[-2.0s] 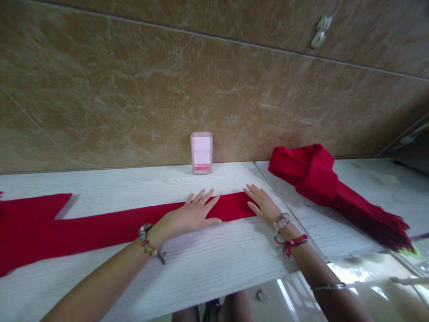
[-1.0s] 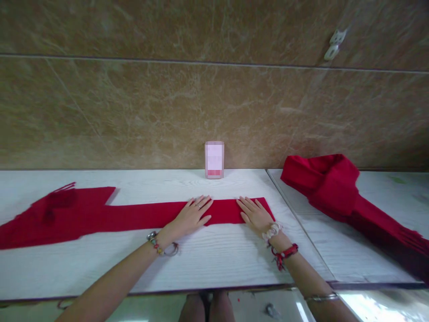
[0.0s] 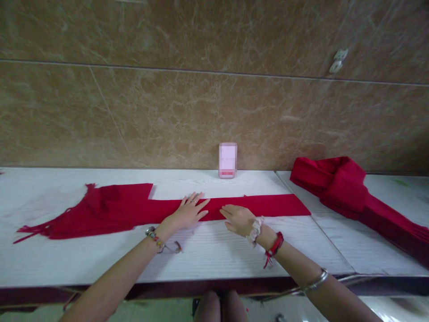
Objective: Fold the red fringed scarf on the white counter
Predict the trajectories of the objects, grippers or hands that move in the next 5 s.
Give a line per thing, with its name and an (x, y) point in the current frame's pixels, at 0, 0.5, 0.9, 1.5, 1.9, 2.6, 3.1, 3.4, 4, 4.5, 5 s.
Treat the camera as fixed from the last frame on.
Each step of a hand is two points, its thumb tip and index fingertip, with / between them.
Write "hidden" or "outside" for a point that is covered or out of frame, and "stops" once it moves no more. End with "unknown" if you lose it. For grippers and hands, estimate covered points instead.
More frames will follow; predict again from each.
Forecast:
red fringed scarf: (164, 210) (186, 213) (189, 211) (205, 195) (198, 202) (208, 200) (210, 209) (210, 207) stops
left hand: (205, 212)/(209, 201) (197, 204)/(200, 200) (206, 201)/(204, 203) (242, 175)/(241, 175) (296, 191)/(287, 184) (253, 197)/(268, 191) (253, 213)/(271, 208) (256, 208)/(270, 205) (279, 208)/(276, 196) (277, 211)/(272, 195) (276, 212)/(269, 194)
right hand: (226, 220)/(220, 213) (210, 213)/(208, 215) (208, 213)/(206, 216) (244, 192)/(234, 185) (312, 200)/(295, 193) (324, 203)/(309, 194) (315, 209)/(302, 201) (313, 212)/(297, 203) (294, 195)/(287, 189) (284, 199)/(275, 192) (283, 203)/(275, 194)

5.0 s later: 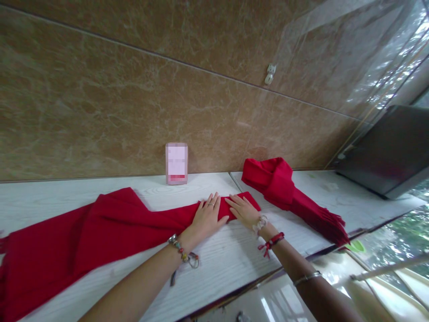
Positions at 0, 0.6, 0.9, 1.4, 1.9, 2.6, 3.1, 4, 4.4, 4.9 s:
red fringed scarf: (144, 225) (142, 227) (140, 227) (138, 228) (151, 227) (150, 227) (143, 231) (129, 240) (128, 239) (132, 239)
left hand: (226, 216)/(220, 197) (226, 218)/(218, 197) (226, 218)/(218, 197) (224, 222)/(214, 199) (109, 228)/(113, 204) outside (8, 231)/(36, 211) outside (67, 280)/(90, 245) (108, 258)/(127, 235)
right hand: (233, 205)/(226, 196) (235, 210)/(227, 200) (244, 202)/(241, 194) (232, 209)/(227, 199) (182, 233)/(177, 218) (196, 229)/(191, 216) (178, 223)/(171, 213) (183, 230)/(165, 230) (172, 241)/(161, 233) (157, 240)/(152, 226)

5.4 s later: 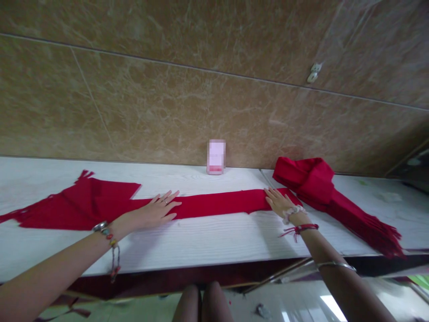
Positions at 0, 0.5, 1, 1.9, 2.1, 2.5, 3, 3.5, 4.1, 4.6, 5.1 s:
red fringed scarf: (188, 206) (179, 209) (182, 206) (176, 208) (167, 205) (187, 208) (188, 206) (191, 197) (211, 189) (221, 193) (221, 194)
left hand: (176, 214)/(182, 204) (190, 205)/(192, 200) (196, 199)/(197, 199) (209, 201)/(214, 190) (209, 205)/(216, 198) (207, 198)/(209, 195) (208, 196)/(204, 198) (215, 185)/(213, 186) (292, 167)/(284, 168) (250, 202)/(268, 189) (256, 200)/(273, 194)
right hand: (265, 198)/(262, 190) (212, 212)/(205, 208) (210, 209)/(204, 207) (261, 199)/(254, 190) (261, 199)/(257, 192) (225, 213)/(220, 205) (211, 207)/(209, 208) (216, 198)/(209, 193) (297, 177)/(289, 174) (302, 188)/(296, 183) (297, 201)/(290, 193)

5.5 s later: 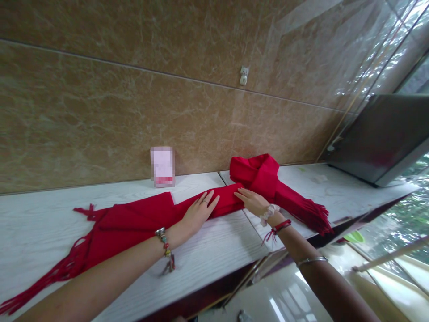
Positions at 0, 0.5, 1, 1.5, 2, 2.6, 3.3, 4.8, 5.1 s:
red fringed scarf: (166, 213) (163, 207) (162, 216) (160, 217) (157, 206) (162, 222) (157, 227) (140, 232) (132, 235)
left hand: (203, 208)/(218, 198) (200, 208)/(207, 210) (201, 219)/(212, 213) (220, 217)/(219, 199) (192, 219)/(195, 200) (97, 229)/(107, 208) (10, 260)/(46, 235) unknown
right hand: (244, 202)/(233, 195) (246, 200)/(237, 197) (249, 204)/(238, 201) (225, 200)/(221, 191) (222, 196)/(220, 187) (164, 229)/(160, 214) (164, 232)/(161, 214) (169, 231)/(157, 232) (171, 229)/(156, 227)

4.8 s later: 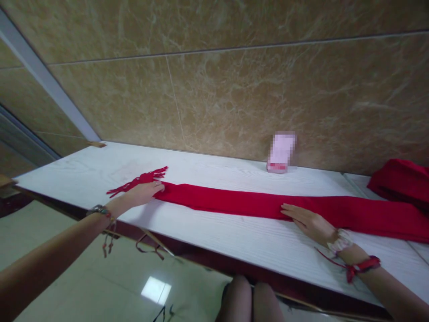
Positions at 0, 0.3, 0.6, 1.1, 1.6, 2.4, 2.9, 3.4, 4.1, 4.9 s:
red fringed scarf: (261, 205) (260, 205) (249, 203) (249, 198) (248, 198) (262, 201) (246, 202) (239, 200) (244, 203) (260, 195)
right hand: (292, 217)/(276, 212) (291, 216)/(274, 207) (267, 213)/(253, 203) (232, 203)/(219, 202) (228, 210)/(218, 208) (229, 206)/(227, 192) (268, 208)/(264, 195) (385, 215)/(370, 211) (272, 211)/(267, 210) (294, 202)/(277, 194)

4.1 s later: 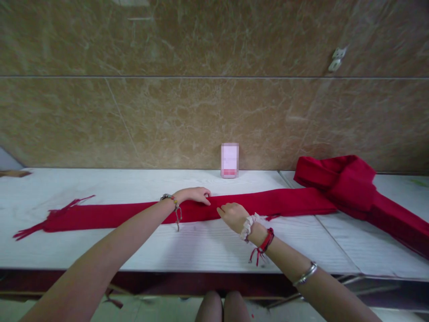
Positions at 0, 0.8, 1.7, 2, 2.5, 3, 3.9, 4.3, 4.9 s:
red fringed scarf: (198, 211) (206, 200) (233, 204) (232, 204) (212, 200) (209, 200) (225, 200) (228, 199) (257, 188)
left hand: (209, 205)/(208, 204) (228, 185)/(225, 186) (289, 219)/(289, 195) (300, 214)/(299, 188) (253, 211)/(260, 192) (247, 214)/(251, 193) (166, 210)/(173, 202) (180, 201)/(176, 202) (256, 161)/(257, 160)
right hand: (221, 213)/(219, 214) (233, 201)/(221, 197) (330, 201)/(323, 198) (331, 201)/(323, 197) (291, 200)/(288, 189) (284, 194)/(281, 185) (190, 212)/(187, 213) (190, 205)/(187, 204) (284, 174)/(267, 168)

